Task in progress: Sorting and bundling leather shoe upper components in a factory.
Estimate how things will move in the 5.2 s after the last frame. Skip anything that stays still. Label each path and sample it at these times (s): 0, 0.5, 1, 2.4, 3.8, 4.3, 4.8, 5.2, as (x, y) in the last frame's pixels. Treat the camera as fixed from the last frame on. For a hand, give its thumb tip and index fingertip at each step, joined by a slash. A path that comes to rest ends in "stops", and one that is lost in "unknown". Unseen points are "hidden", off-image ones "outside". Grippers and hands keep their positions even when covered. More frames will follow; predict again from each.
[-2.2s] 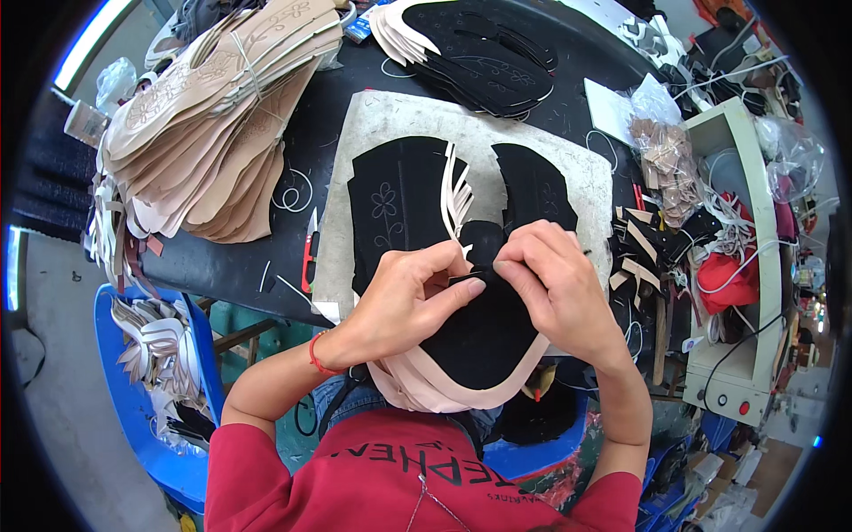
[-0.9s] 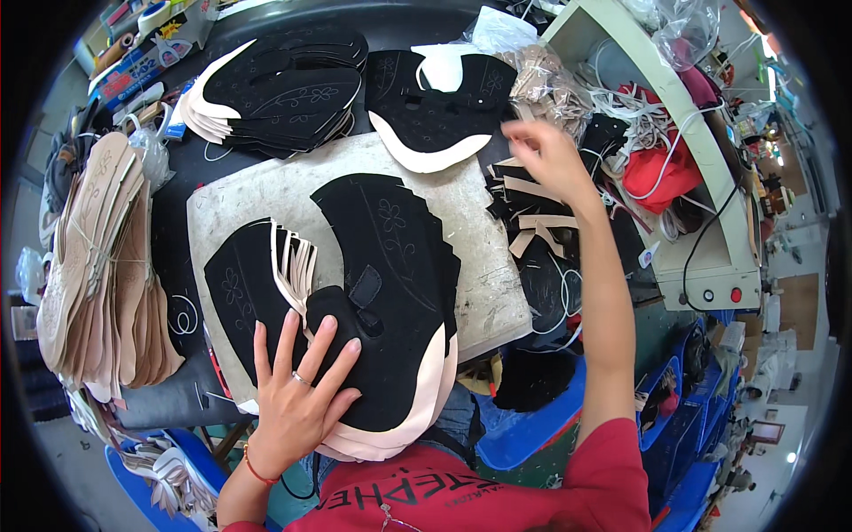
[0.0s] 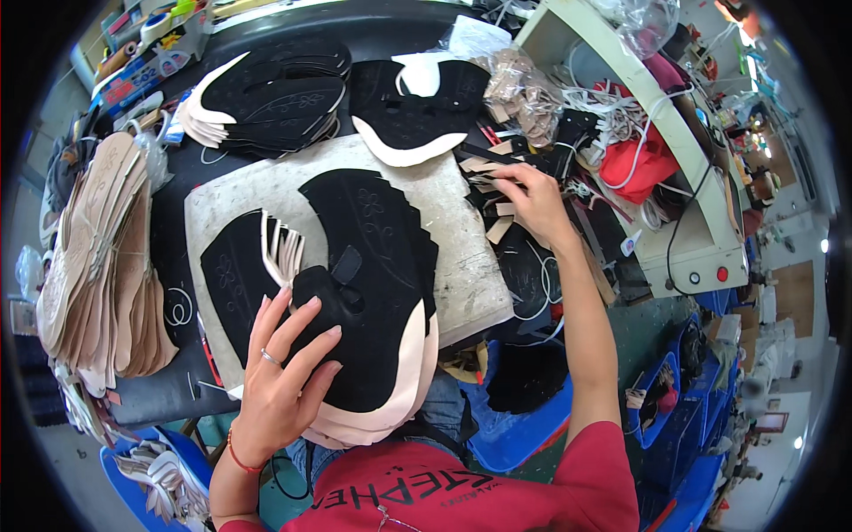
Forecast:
black shoe upper with pale pink trim: (366, 343) (366, 343) (366, 343) (358, 365) (357, 359) (362, 366) (358, 360) (368, 358)
short black strap: hidden (491, 169) (372, 317) (344, 305) (364, 286) (368, 296) (357, 286) (349, 251)
left hand: (327, 368)/(335, 335) (356, 367)/(370, 338) (343, 325)/(345, 327) (318, 313)/(319, 301) (308, 308)/(326, 293) (320, 299)/(334, 298) (313, 316)/(308, 317) (283, 294)/(291, 296)
right hand: (499, 186)/(497, 175) (491, 175)/(491, 155) (368, 340)/(352, 299) (339, 316)/(336, 316) (360, 297)/(351, 282) (348, 307)/(339, 300) (356, 297)/(356, 286) (438, 210)/(433, 203)

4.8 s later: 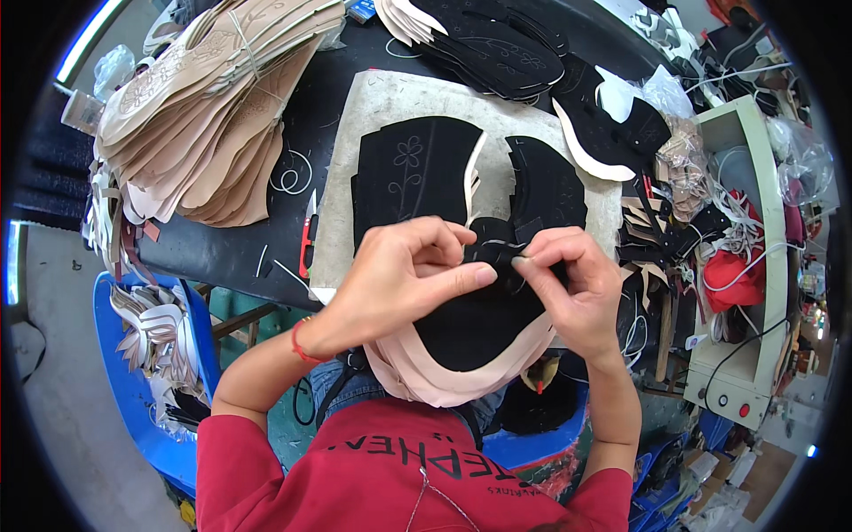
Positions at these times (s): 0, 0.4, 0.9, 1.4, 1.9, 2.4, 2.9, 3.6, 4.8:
black shoe upper with pale pink trim: (477, 323) (495, 326) (482, 314) (771, 161) (605, 139) stops
black shoe upper with pale pink trim: hidden hidden hidden (490, 328) (490, 328) (490, 328) (490, 328) (490, 328) (475, 339)
short black strap: (519, 257) (538, 223) (536, 258) (590, 178) (620, 127) (620, 127) hidden hidden hidden
short black strap: hidden hidden hidden hidden hidden (634, 202) (603, 237) (539, 278) (513, 274)
left hand: (477, 264)/(463, 260) (469, 228)/(468, 233) (468, 243)/(461, 249) (470, 339)/(500, 283) (438, 361)/(466, 318) (465, 315)/(492, 293) (507, 303)/(521, 269) (466, 287)/(487, 233) (481, 273)/(484, 258)
right hand: (522, 267)/(536, 260) (630, 237)/(628, 229) (525, 254)/(523, 247) (797, 117)/(773, 102) (648, 155)/(648, 146) (635, 206)/(649, 192) (622, 231)/(621, 217) (533, 279)/(533, 274) (514, 285)/(504, 273)

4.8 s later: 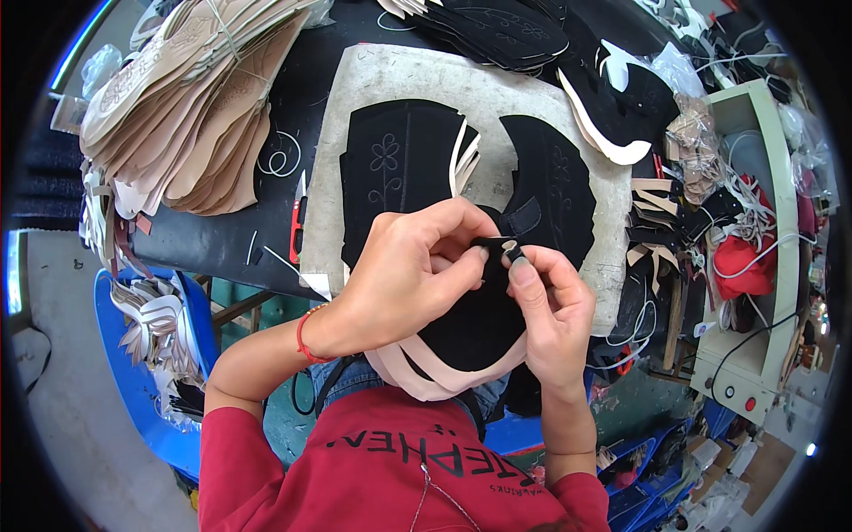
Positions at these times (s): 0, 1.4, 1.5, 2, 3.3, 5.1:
black shoe upper with pale pink trim: (477, 326) (460, 314) (455, 316) (455, 314) (467, 312) (623, 107)
short black strap: (516, 257) (529, 280) (518, 290) (489, 248) (509, 227) hidden
left hand: (481, 256)/(484, 239) (465, 244)/(473, 231) (466, 242)/(471, 231) (456, 246)/(474, 232) (473, 227)/(479, 223) (487, 306)/(485, 215)
right hand: (517, 269)/(507, 256) (527, 290)/(533, 242) (508, 297)/(521, 268) (494, 255)/(502, 244) (503, 241)/(510, 230) (623, 93)/(635, 93)

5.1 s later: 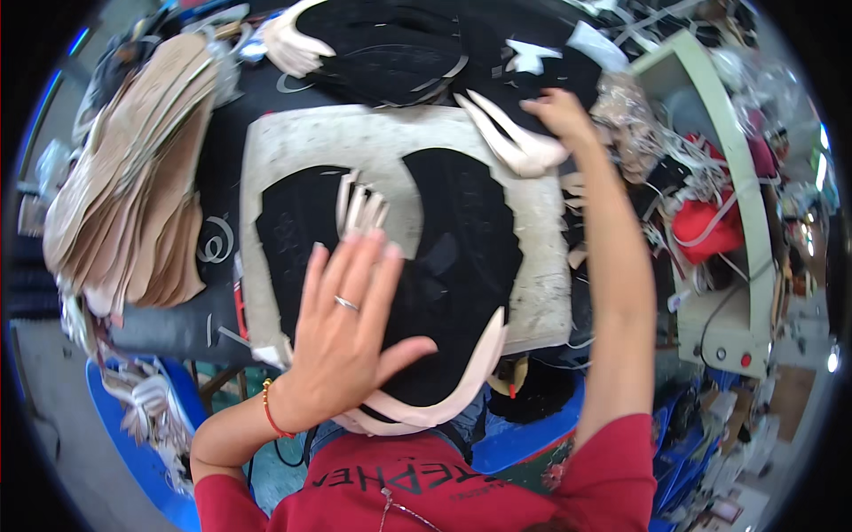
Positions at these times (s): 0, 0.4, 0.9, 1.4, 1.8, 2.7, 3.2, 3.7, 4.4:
black shoe upper with pale pink trim: (437, 330) (437, 330) (437, 330) (437, 330) (405, 370) (400, 369) (400, 381) (401, 382) (391, 357)
short black strap: hidden (573, 228) (432, 303) (469, 301) (424, 302) (408, 303) (416, 313) (429, 310) (429, 308)
left hand: (416, 348)/(389, 266) (405, 339)/(387, 253) (401, 310)/(407, 304) (380, 310)/(375, 262) (390, 313)/(397, 295) (381, 308)/(385, 292) (390, 320)/(394, 306) (390, 314)/(398, 299) (391, 287)/(396, 264)
right hand: (531, 88)/(545, 83) (582, 233)/(578, 214) (444, 318)/(428, 289) (444, 310)/(447, 298) (422, 314)/(418, 303) (403, 319)/(402, 302) (392, 320)/(402, 317) (401, 320)/(406, 311) (411, 308)/(417, 277)

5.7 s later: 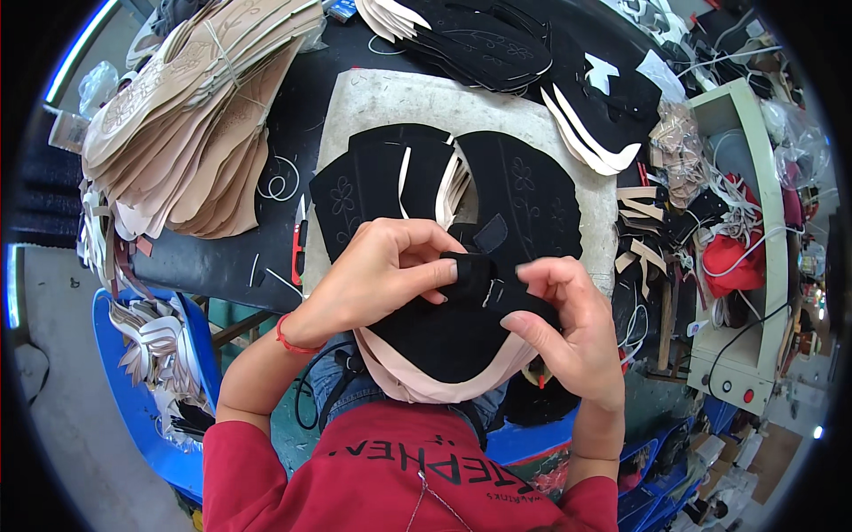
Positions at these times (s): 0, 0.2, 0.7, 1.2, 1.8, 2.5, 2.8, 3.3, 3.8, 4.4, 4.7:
black shoe upper with pale pink trim: (450, 335) (440, 339) (459, 331) (451, 328) (453, 330) (456, 331) (476, 302) (627, 95) (601, 116) stops
short black strap: (524, 303) (496, 296) (467, 268) (470, 262) (490, 257) (516, 281) (546, 252) (599, 143) (614, 104) hidden hidden
short black strap: hidden hidden hidden hidden hidden hidden hidden hidden hidden (511, 304) (504, 285)
left hand: (455, 269)/(459, 259) (453, 270)/(457, 263) (439, 268)/(466, 253) (447, 251)/(473, 240) (480, 257)/(479, 259) (457, 250)/(448, 247) (442, 249)/(411, 193) (453, 340)/(476, 292) (466, 329)/(484, 287) (486, 307)/(479, 303) (453, 287)/(468, 235)
right hand: (511, 310)/(518, 276) (492, 306)/(497, 284) (473, 286)/(487, 269) (492, 269)/(493, 254) (498, 270)/(506, 260) (495, 259)/(485, 239) (549, 232)/(536, 215) (659, 74)/(658, 79) (641, 270)/(651, 245) (503, 320)/(512, 293) (501, 300)/(502, 294)

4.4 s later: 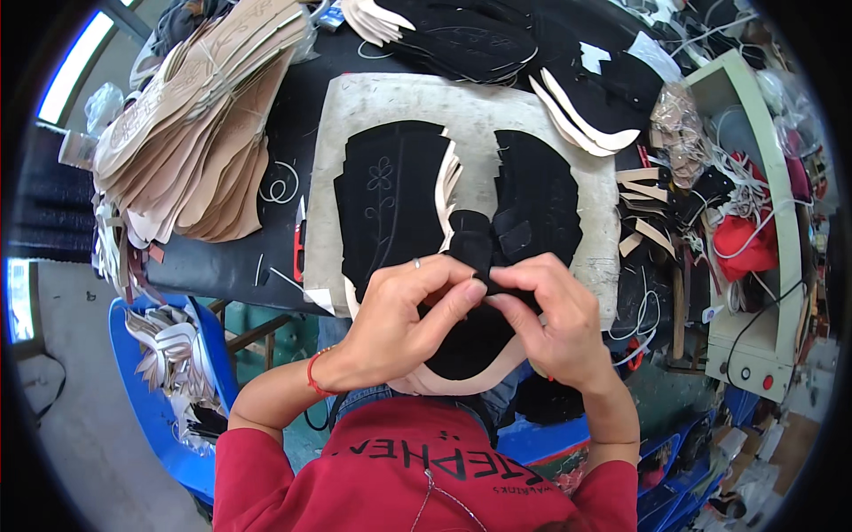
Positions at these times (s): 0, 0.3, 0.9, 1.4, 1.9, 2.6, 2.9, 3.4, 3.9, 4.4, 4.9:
black shoe upper with pale pink trim: (463, 343) (463, 343) (469, 340) (479, 338) (477, 339) (459, 329) (457, 331) (410, 313) (409, 292) (423, 294) (457, 304)
short black strap: (503, 286) (498, 269) (490, 261) (503, 262) (501, 260) (510, 282) (488, 262) (433, 241) (439, 234) (450, 221) (449, 226)
left hand: (477, 289)/(471, 287) (446, 273)/(457, 219) (458, 275)/(461, 260) (457, 260)/(469, 247) (454, 265)/(460, 250) (449, 251)/(459, 240) (442, 260)/(454, 249) (409, 238)/(430, 227) (428, 225)/(439, 230) (422, 230)/(404, 227) (423, 230)/(406, 223)
right hand: (497, 304)/(503, 274) (495, 284)/(497, 278) (494, 277)/(484, 267) (464, 264)/(479, 260) (469, 264)/(480, 267) (500, 285)/(501, 263) (483, 263)/(485, 251) (446, 265)/(466, 229) (449, 264)/(462, 246) (493, 223)/(504, 203) (536, 227)/(523, 186)

